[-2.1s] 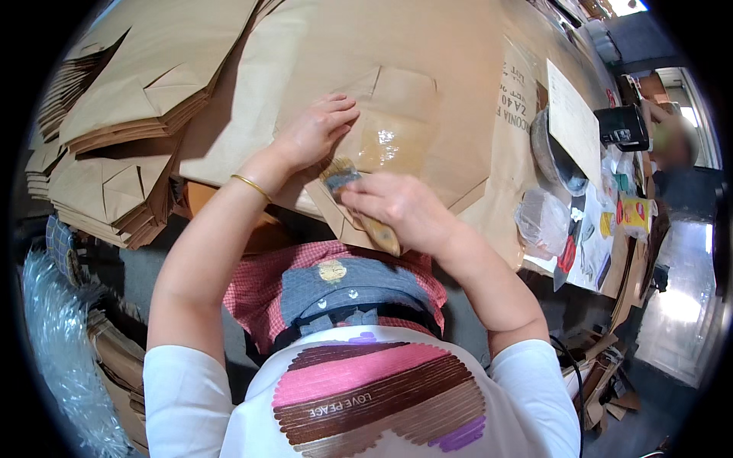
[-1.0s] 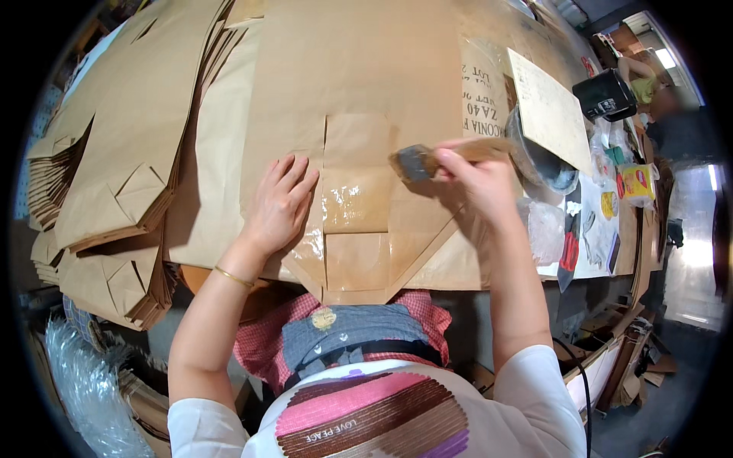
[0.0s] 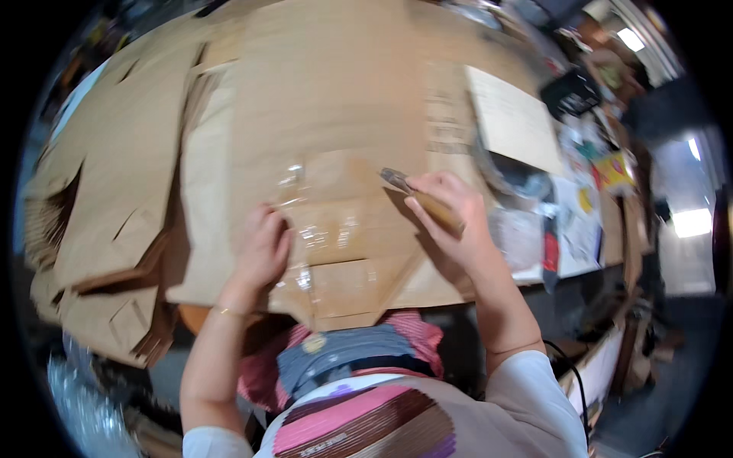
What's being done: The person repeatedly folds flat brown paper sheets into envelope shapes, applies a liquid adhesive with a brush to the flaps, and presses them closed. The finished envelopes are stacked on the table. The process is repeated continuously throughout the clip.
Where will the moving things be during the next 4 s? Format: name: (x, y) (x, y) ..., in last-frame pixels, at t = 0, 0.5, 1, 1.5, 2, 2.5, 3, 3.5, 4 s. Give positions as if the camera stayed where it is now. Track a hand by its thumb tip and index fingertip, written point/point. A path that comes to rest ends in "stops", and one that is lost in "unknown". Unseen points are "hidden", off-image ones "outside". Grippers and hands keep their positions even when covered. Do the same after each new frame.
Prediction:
wooden-handled glue brush: (421, 199) (514, 218) stops
brown paper bag: (330, 143) (328, 159) (326, 174) (326, 185) (324, 178) (325, 172) (322, 149) (322, 149) (322, 137)
left hand: (288, 232)/(283, 224) (272, 213)/(269, 183) (268, 238)/(273, 220) (275, 292)/(296, 268) (289, 259)/(278, 256) (296, 220)/(275, 225) (320, 273)/(288, 215) (297, 216)/(253, 177) (345, 260)/(345, 221)
right hand: (420, 200)/(417, 179) (437, 226)/(436, 217) (403, 228)/(390, 214) (414, 280)/(397, 259) (388, 250)/(395, 248) (366, 220)/(392, 226) (339, 272)/(347, 219) (344, 271)/(356, 218) (399, 239)/(412, 208)

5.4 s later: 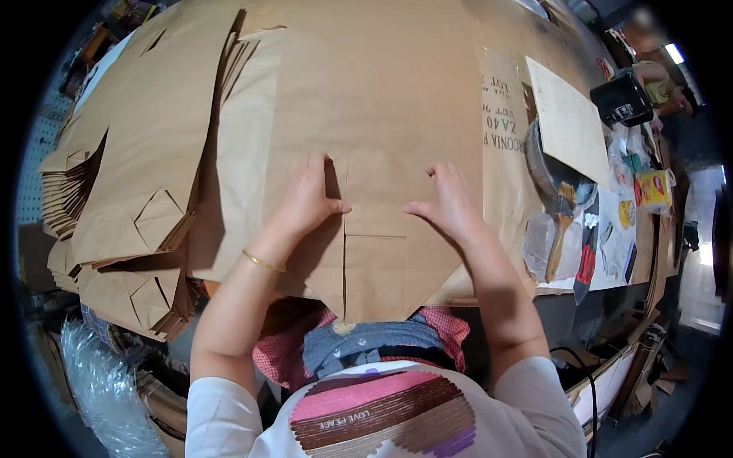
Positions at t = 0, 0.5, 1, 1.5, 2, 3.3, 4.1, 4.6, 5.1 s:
wooden-handled glue brush: hidden hidden hidden hidden hidden hidden (560, 216) (586, 185) (606, 194)
brown paper bag: (373, 155) (376, 157) (376, 156) (376, 163) (372, 161) (377, 138) (381, 135) (393, 120) (391, 123)
left hand: (334, 193)/(327, 167) (303, 219)/(308, 197) (339, 259)/(309, 194) (346, 195)/(332, 174) (329, 170)/(337, 159) (317, 243)/(328, 219) (342, 253)/(329, 226) (319, 272)/(325, 229) (342, 281)/(336, 188)
right hand: (421, 203)/(433, 177) (444, 222)/(442, 213) (408, 254)/(430, 194) (436, 198)/(438, 193) (331, 234)/(346, 238) (461, 240)/(458, 227) (549, 248)/(543, 228) (582, 179)/(582, 178) (616, 188)/(610, 187)

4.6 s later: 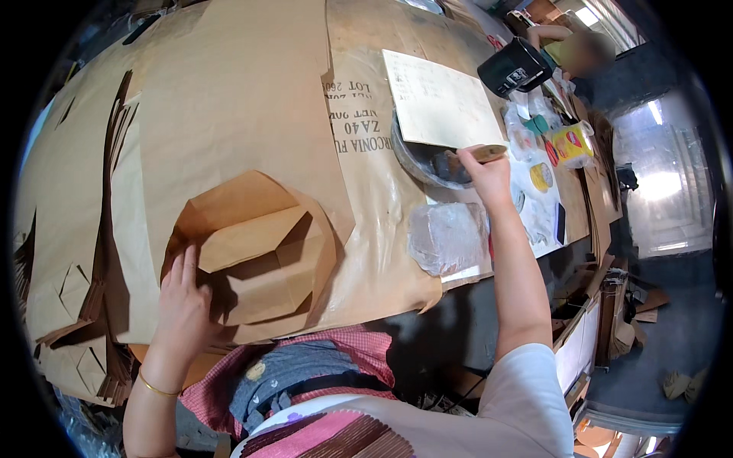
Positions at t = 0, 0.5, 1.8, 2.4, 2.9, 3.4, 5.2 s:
wooden-handled glue brush: (472, 158) (494, 159) (246, 272) (269, 258) (294, 259) (264, 187) (254, 318)
brown paper bag: (246, 155) (238, 160) (226, 202) (233, 204) (236, 200) (234, 201) (242, 210)
left hand: (212, 320)/(205, 278) (229, 324)/(199, 237) (220, 314)/(199, 294) (204, 266)/(201, 266) (207, 250)/(200, 248) (213, 248)/(218, 247) (211, 255)/(208, 231)
right hand: (463, 153)/(465, 153) (504, 149)/(498, 151) (266, 278)/(255, 261) (277, 244)/(279, 247) (293, 249)/(295, 254) (312, 183)/(286, 173) (251, 302)/(256, 303)

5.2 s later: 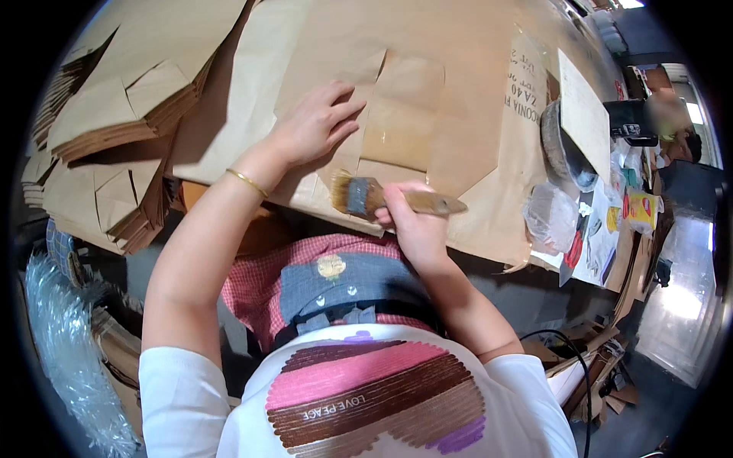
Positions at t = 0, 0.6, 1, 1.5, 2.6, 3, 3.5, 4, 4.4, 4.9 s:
wooden-handled glue brush: (392, 199) (426, 263) (401, 271) (485, 199) (480, 106) (557, 200) stops
brown paper bag: (395, 97) (395, 97) (395, 97) (395, 97) (395, 97) (395, 97) (409, 79) (409, 88) (410, 82) (403, 81)
left hand: (352, 122)/(361, 99) (351, 118)/(361, 97) (353, 122)/(361, 100) (346, 132)/(358, 111) (345, 135)/(341, 112) (332, 128)/(335, 111) (324, 115)/(323, 110) (308, 178)/(339, 159) (315, 184)/(325, 170) (353, 120)/(327, 119)
right hand: (385, 184)/(384, 188) (419, 267)/(416, 249) (403, 282)/(396, 269) (476, 197)/(478, 185) (477, 106)/(476, 89) (553, 220)/(555, 200) (460, 158)/(455, 143) (463, 210)/(450, 179) (443, 211)/(448, 202) (429, 148)/(449, 160)

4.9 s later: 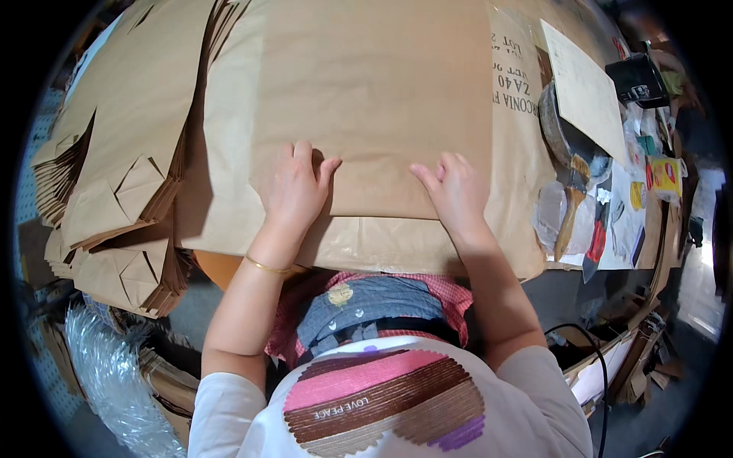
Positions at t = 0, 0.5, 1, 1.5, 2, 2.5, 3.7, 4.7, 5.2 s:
brown paper bag: (373, 109) (374, 101) (374, 101) (382, 63) (128, 76) (131, 116) (142, 105) stops
bundle of brown paper bags: hidden hidden hidden hidden outside outside outside (381, 102) (381, 108)
left hand: (333, 161)/(306, 168) (356, 213)/(347, 155) (344, 217)/(329, 152) (394, 206)/(403, 169) (107, 165)/(105, 142) (113, 213)/(113, 186) (271, 220)/(242, 182) (313, 172)/(300, 137) (286, 171)/(286, 173)
right hand: (418, 171)/(442, 179) (362, 222)/(375, 167) (384, 247)/(404, 185) (440, 213)/(465, 167) (404, 226)/(405, 205) (393, 208)/(391, 195) (443, 28)/(418, 12) (445, 179)/(458, 152) (467, 177)/(461, 168)

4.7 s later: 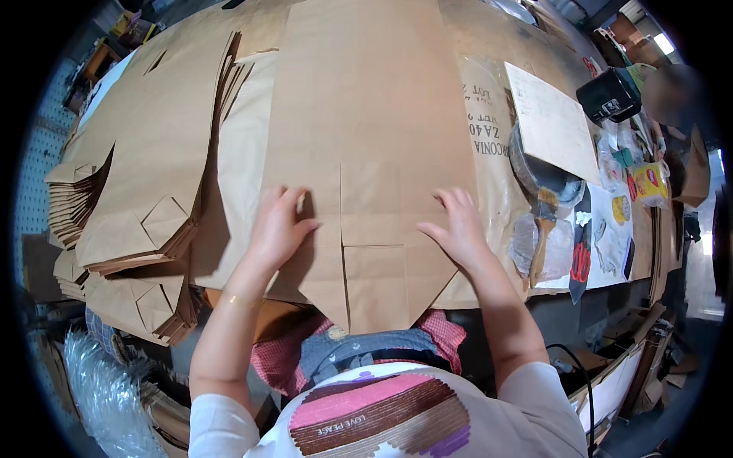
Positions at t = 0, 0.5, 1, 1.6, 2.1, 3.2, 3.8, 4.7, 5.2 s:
wooden-handled glue brush: (542, 235) (542, 235) (542, 235) (542, 235) (542, 235) (542, 235) (542, 235) (546, 234) (583, 185)
bundle of brown paper bags: (366, 160) (366, 166) (363, 170) (366, 179) (369, 182) (365, 173) (360, 164) (377, 152) (368, 147)
left hand: (311, 224)/(299, 193) (288, 223)/(288, 225) (337, 276)/(299, 217) (342, 212)/(320, 173) (311, 220)/(324, 205) (372, 278)/(370, 276) (307, 260)/(317, 220) (326, 282)/(323, 227) (303, 295)/(302, 238)
right hand: (426, 224)/(436, 199) (444, 220)/(438, 213) (401, 269)/(426, 209) (423, 198)/(422, 185) (340, 231)/(346, 225) (410, 253)/(412, 244) (447, 247)/(429, 226) (548, 258)/(541, 241) (581, 176)/(578, 177)

